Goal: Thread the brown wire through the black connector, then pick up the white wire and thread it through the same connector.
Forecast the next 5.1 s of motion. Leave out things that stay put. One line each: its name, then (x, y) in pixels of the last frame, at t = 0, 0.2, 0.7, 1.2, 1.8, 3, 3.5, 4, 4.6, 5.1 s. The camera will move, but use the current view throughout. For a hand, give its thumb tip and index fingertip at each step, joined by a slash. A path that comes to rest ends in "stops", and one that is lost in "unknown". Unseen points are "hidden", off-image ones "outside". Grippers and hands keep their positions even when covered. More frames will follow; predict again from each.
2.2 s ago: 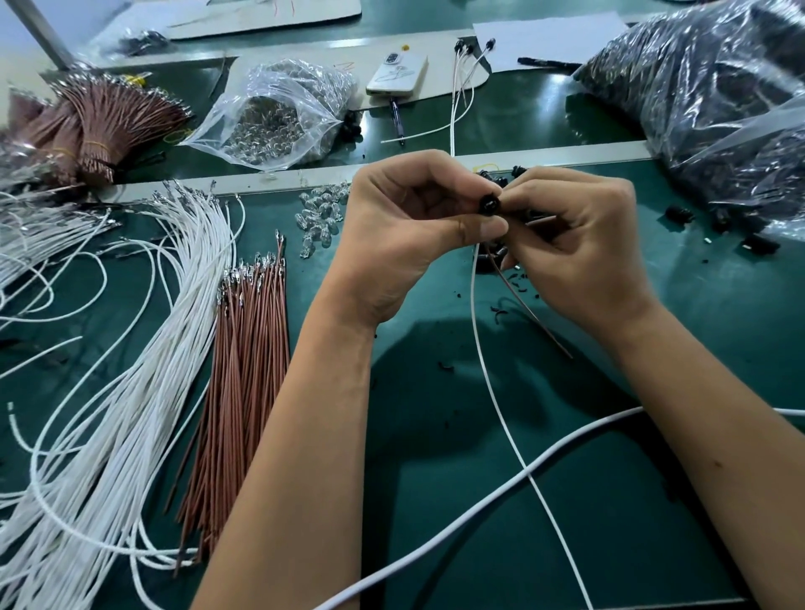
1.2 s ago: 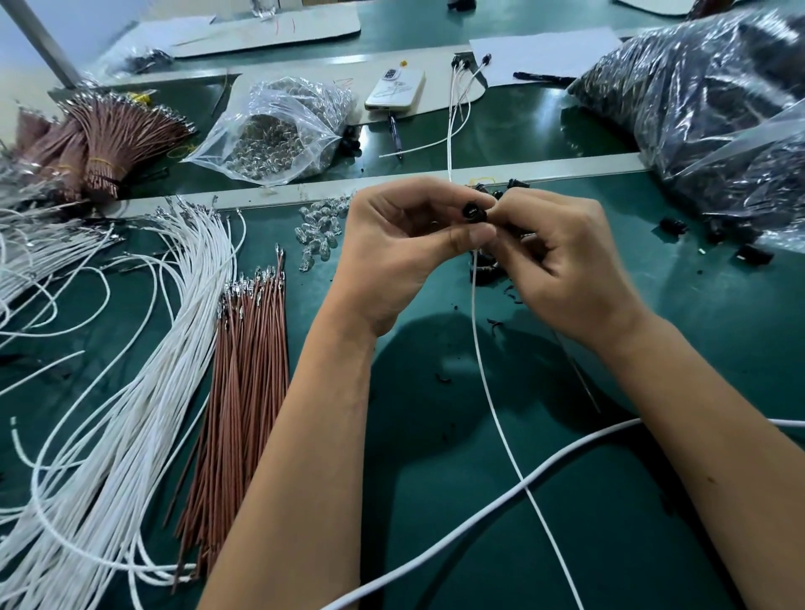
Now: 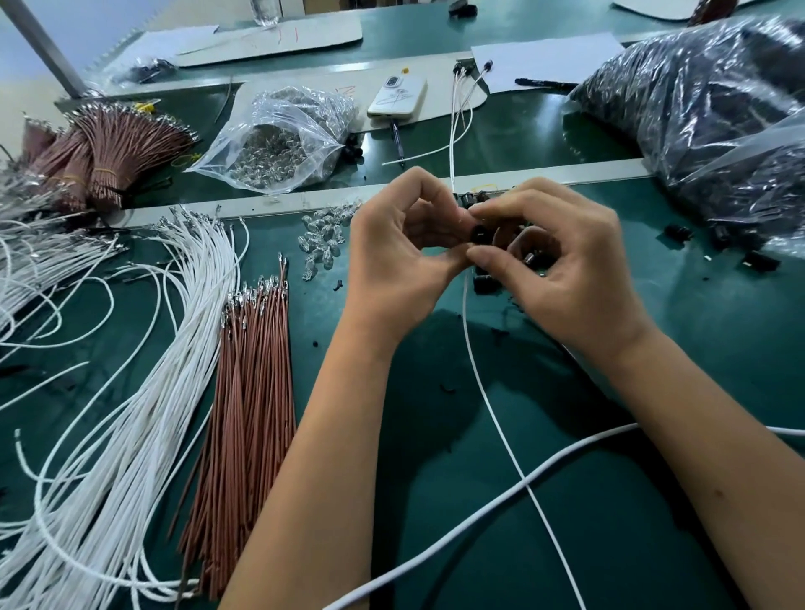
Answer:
black connector: (482, 234) (491, 224) (504, 232) (512, 228) (510, 223) (497, 209) (513, 202) (521, 193) (252, 145) (288, 154)
brown wire: (566, 348) (541, 322) (527, 365) (543, 364) (538, 331) (574, 382) (561, 357) (549, 335) (326, 328) (336, 312)
white wire: (492, 413) (490, 414) (483, 428) (486, 422) (496, 413) (493, 394) (498, 399) (499, 405) (391, 386) (392, 389)
left hand: (480, 253)/(452, 224) (488, 250)/(452, 224) (495, 250)/(495, 257) (505, 252)/(506, 257) (487, 243)/(495, 233) (488, 233)/(487, 226) (498, 227)/(499, 225) (504, 230)/(483, 249) (279, 175)/(290, 159) (294, 183)/(316, 157)
right hand: (471, 245)/(474, 217) (483, 233)/(486, 213) (500, 213)/(505, 242) (512, 208)/(516, 238) (485, 224)/(497, 210) (488, 208)/(492, 198) (500, 197)/(508, 198) (494, 201)/(505, 201) (333, 251)/(336, 246) (346, 244)/(349, 246)

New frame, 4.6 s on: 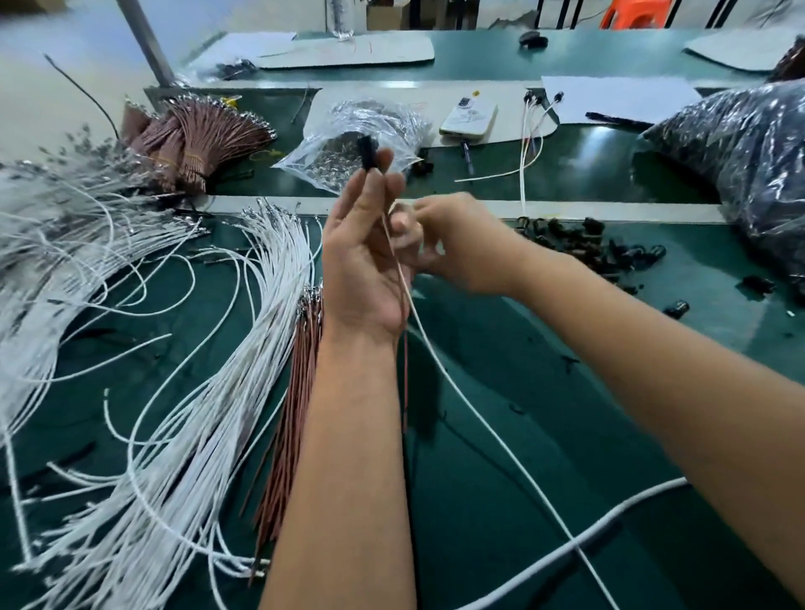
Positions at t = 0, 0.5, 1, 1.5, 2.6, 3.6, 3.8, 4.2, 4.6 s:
black connector: (367, 152) (397, 163) (558, 242) (564, 240) (560, 269) (561, 275) stops
brown wire: (405, 333) (416, 318) (456, 395) (504, 358) (451, 384) hidden hidden hidden hidden
white wire: (464, 399) (463, 402) (490, 435) (513, 427) (481, 430) (479, 437) (479, 438) (478, 439) (472, 437)
small clear bulb: hidden hidden (598, 240) (619, 225) (575, 262) (571, 271) hidden hidden hidden
left hand: (387, 183)/(397, 168) (399, 191)/(420, 169) (543, 249)/(553, 245) (550, 251)/(577, 231) (548, 268)/(559, 267) (550, 269)/(562, 278) stops
right hand: (408, 259)/(411, 254) (424, 254)/(425, 255) (609, 241)/(597, 226) (621, 231)/(620, 217) (590, 262)/(588, 261) (578, 277)/(582, 274) stops

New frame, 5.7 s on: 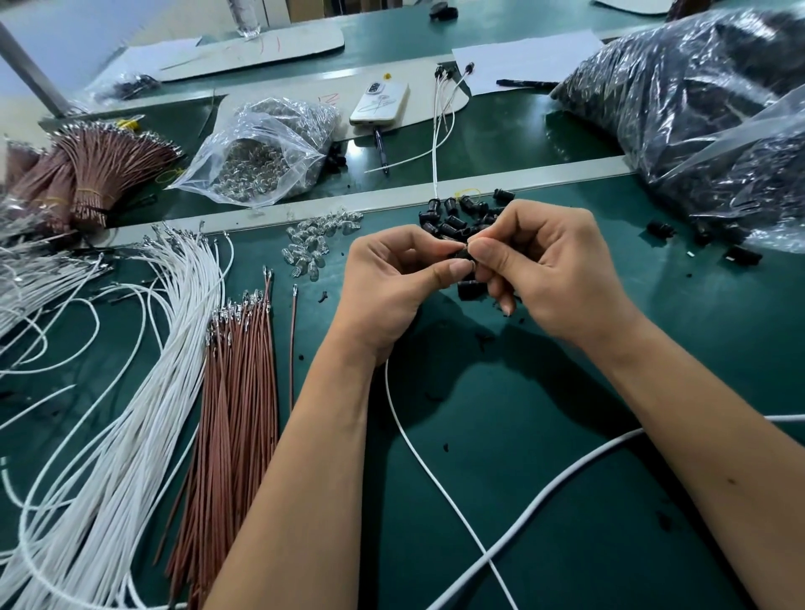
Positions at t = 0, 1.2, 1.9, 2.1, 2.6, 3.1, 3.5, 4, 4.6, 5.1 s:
black connector: (464, 255) (468, 234) (485, 230) (486, 233) (482, 223) (477, 219) (469, 224) (457, 221) (447, 229) (446, 237)
brown wire: hidden hidden (436, 366) (441, 366) (444, 352) (451, 329) (457, 328) (430, 219) (464, 242) (492, 262)
white wire: (401, 428) (407, 428) (433, 417) (431, 416) (457, 409) (467, 410) (470, 415) (472, 412) (465, 413) (479, 416)
left hand: (468, 273)/(458, 261) (483, 254)/(447, 237) (473, 254)/(470, 270) (473, 254)/(469, 272) (475, 248)/(469, 265) (465, 255)/(458, 210) (475, 264)/(465, 207) (479, 256)/(461, 201) (465, 259)/(450, 224) (463, 260)/(445, 234)
right hand: (471, 247)/(481, 257) (479, 218)/(477, 244) (492, 207)/(486, 252) (491, 211)/(484, 250) (482, 211)/(481, 241) (465, 230)/(465, 216) (466, 232)/(462, 213) (476, 239)/(463, 205) (511, 263)/(468, 253) (480, 214)/(499, 221)

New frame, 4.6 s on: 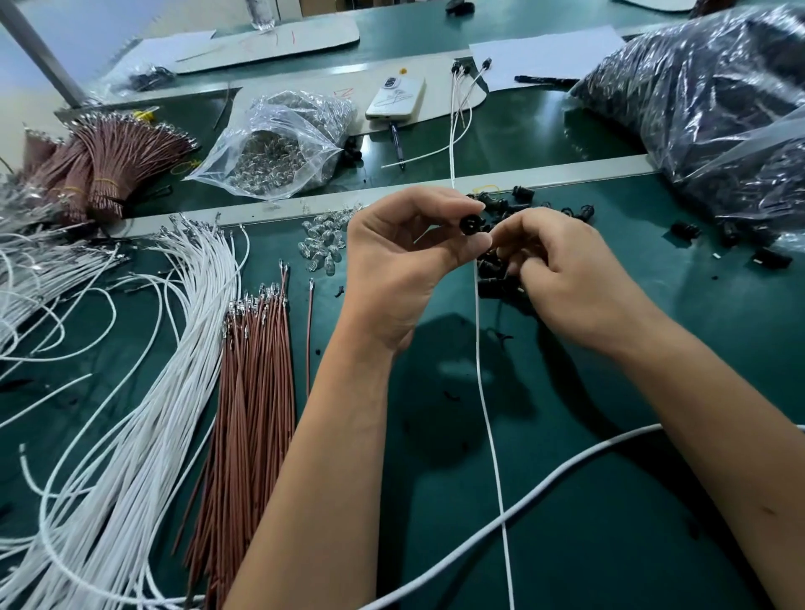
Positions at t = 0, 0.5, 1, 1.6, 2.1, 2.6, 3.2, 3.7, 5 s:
black connector: (470, 225) (469, 233) (470, 231) (462, 217) (475, 236) (476, 233) (477, 225) (461, 230) (483, 235)
brown wire: (487, 239) (515, 259) (532, 260) (513, 276) (501, 288) (500, 282) (511, 283) hidden (514, 369)
white wire: (485, 413) (499, 416) (503, 419) (518, 411) (539, 415) (553, 414) (558, 411) (516, 413) (500, 416)
left hand: (488, 256)/(474, 220) (485, 257)/(469, 229) (487, 254)/(474, 227) (482, 237)/(468, 212) (469, 232)/(472, 226) (474, 238)/(485, 236) (483, 230)/(490, 226) (479, 236)/(457, 242) (496, 258)/(476, 224)
right hand: (532, 261)/(488, 250) (505, 210)/(523, 217) (519, 202)/(517, 186) (522, 227)/(493, 266) (485, 248)/(489, 279) (483, 245)/(504, 283) (494, 243)/(511, 279) (478, 260)/(490, 269) (513, 208)/(515, 200)

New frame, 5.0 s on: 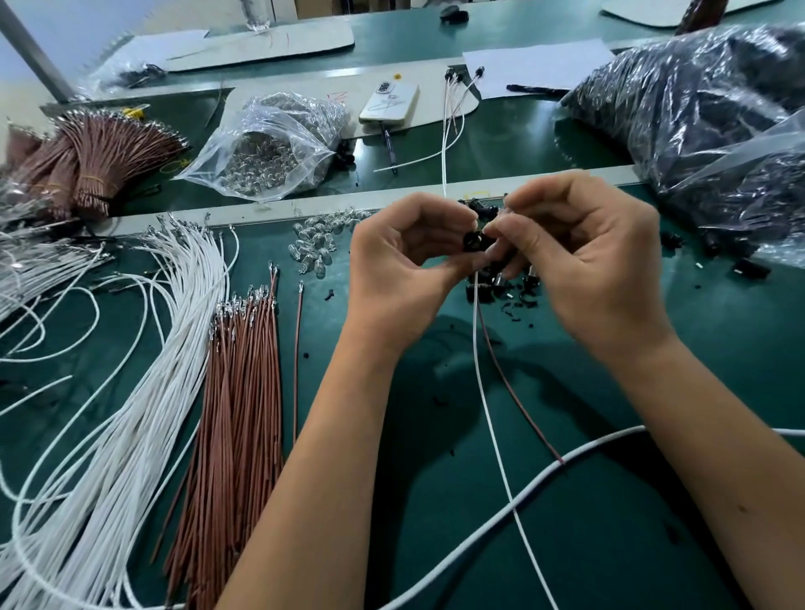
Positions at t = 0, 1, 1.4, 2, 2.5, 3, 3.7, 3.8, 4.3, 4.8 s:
black connector: (474, 241) (469, 246) (470, 247) (473, 257) (474, 256) (476, 255) (485, 246) (485, 248) (491, 252) (491, 246)
brown wire: (503, 375) (499, 356) (467, 366) (424, 380) (415, 404) (406, 415) (391, 377) (390, 379) (388, 379) hidden
white wire: (488, 421) (475, 419) (464, 419) (449, 424) stops
small clear bulb: (502, 211) (480, 240) (484, 243) (484, 253) hidden hidden (486, 235) (487, 236) (494, 241) (493, 231)
left hand: (487, 264)/(467, 231) (471, 264)/(463, 236) (469, 262)/(469, 241) (472, 272)/(464, 254) (474, 266)/(465, 251) (477, 269)/(462, 258) (475, 259)/(474, 247) stops
right hand: (503, 215)/(506, 207) (494, 234)/(492, 232) (496, 241)/(492, 237) (492, 258)/(491, 260) (494, 256)/(493, 256) (490, 255)/(494, 258) (490, 233)/(489, 238) (492, 232)/(494, 243) (500, 236)/(501, 250) (496, 231)/(496, 242)

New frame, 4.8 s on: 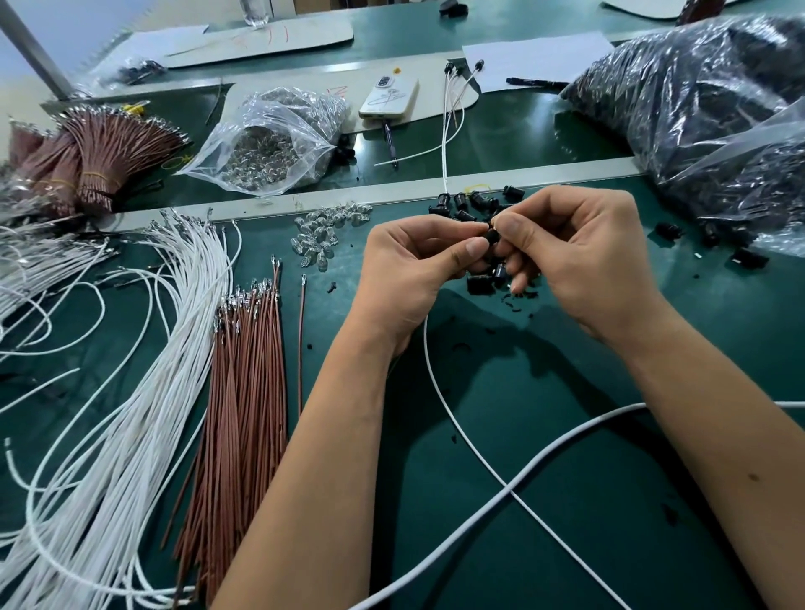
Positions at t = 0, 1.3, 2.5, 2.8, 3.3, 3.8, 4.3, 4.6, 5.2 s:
black connector: (492, 236) (481, 256) (486, 248) (460, 226) (449, 219) (456, 227) (456, 232) (460, 234) (465, 244)
brown wire: hidden hidden hidden (391, 356) (394, 340) (389, 359) (392, 354) (391, 366) hidden
white wire: (450, 415) (447, 423) (450, 416) (470, 404) (475, 394) (478, 399) (477, 404) (473, 410) (463, 416)
small clear bulb: (493, 221) hidden (495, 238) (516, 194) (468, 220) (467, 227) hidden hidden hidden
left hand: (479, 253)/(479, 238) (477, 275)/(472, 258) (485, 269)/(479, 244) (470, 256)/(465, 226) (459, 246)/(451, 215) (468, 249)/(459, 225) (469, 255)/(462, 234) (471, 253)/(459, 239) (477, 258)/(465, 247)
right hand: (496, 222)/(496, 232) (486, 251)/(493, 258) (501, 226)/(505, 237) (523, 186)/(521, 191) (488, 213)/(486, 215) (480, 223)/(483, 227) (475, 231)/(485, 240) (481, 227)/(486, 238) (478, 234)/(486, 245)

